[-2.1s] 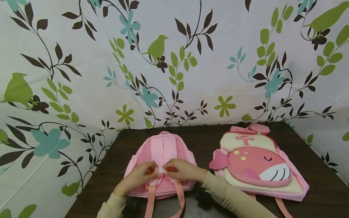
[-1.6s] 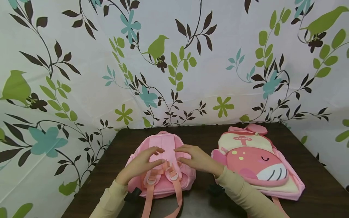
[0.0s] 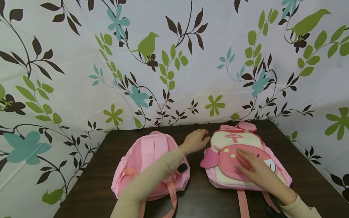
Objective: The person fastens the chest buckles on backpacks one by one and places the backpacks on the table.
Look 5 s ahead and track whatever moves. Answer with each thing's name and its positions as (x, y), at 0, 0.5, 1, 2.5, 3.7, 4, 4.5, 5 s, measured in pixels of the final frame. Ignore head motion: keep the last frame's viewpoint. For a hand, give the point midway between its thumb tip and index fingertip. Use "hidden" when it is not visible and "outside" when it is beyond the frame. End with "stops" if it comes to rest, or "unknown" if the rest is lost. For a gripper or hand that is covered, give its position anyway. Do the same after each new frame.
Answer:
pink and cream whale backpack: (245, 158) (246, 158) (245, 158) (236, 148) (246, 145) (245, 145) (240, 144) (234, 147)
left hand: (209, 137) (213, 149) (216, 153) (214, 124) (221, 139) (226, 144) (228, 146) (230, 150)
right hand: (235, 161) (231, 177) (231, 179) (249, 155) (271, 143) (269, 144) (259, 146) (251, 152)

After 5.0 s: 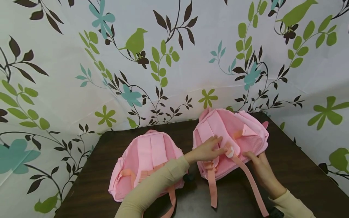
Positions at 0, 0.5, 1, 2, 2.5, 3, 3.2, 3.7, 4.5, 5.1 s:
pink and cream whale backpack: (229, 142) (227, 144) (226, 145) (227, 148) (227, 148) (226, 149) (226, 149) (226, 150) stops
left hand: (225, 145) (226, 149) (226, 152) (212, 139) (212, 149) (212, 160) (212, 162) (211, 164) (212, 162) (208, 152)
right hand: (246, 146) (243, 151) (242, 157) (279, 139) (258, 135) (229, 153) (226, 158) (225, 161) (224, 164) (226, 153)

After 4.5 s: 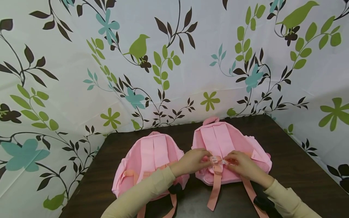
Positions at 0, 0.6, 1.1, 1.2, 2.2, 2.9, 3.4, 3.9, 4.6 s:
left hand: (213, 163) (208, 152) (199, 138) (198, 137) (207, 135) (212, 145) (214, 149) (214, 151) (215, 152)
right hand: (225, 165) (226, 154) (226, 143) (225, 142) (224, 141) (222, 145) (221, 147) (220, 149) (220, 150)

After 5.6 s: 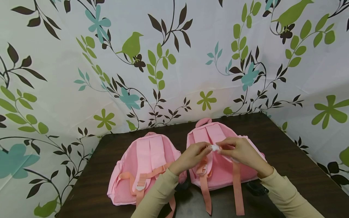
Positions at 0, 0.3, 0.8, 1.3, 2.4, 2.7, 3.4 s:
left hand: (213, 152) (213, 152) (213, 151) (214, 152) (215, 168) (216, 173) (215, 174)
right hand: (217, 151) (217, 151) (216, 152) (216, 151) (218, 165) (218, 167) (217, 168)

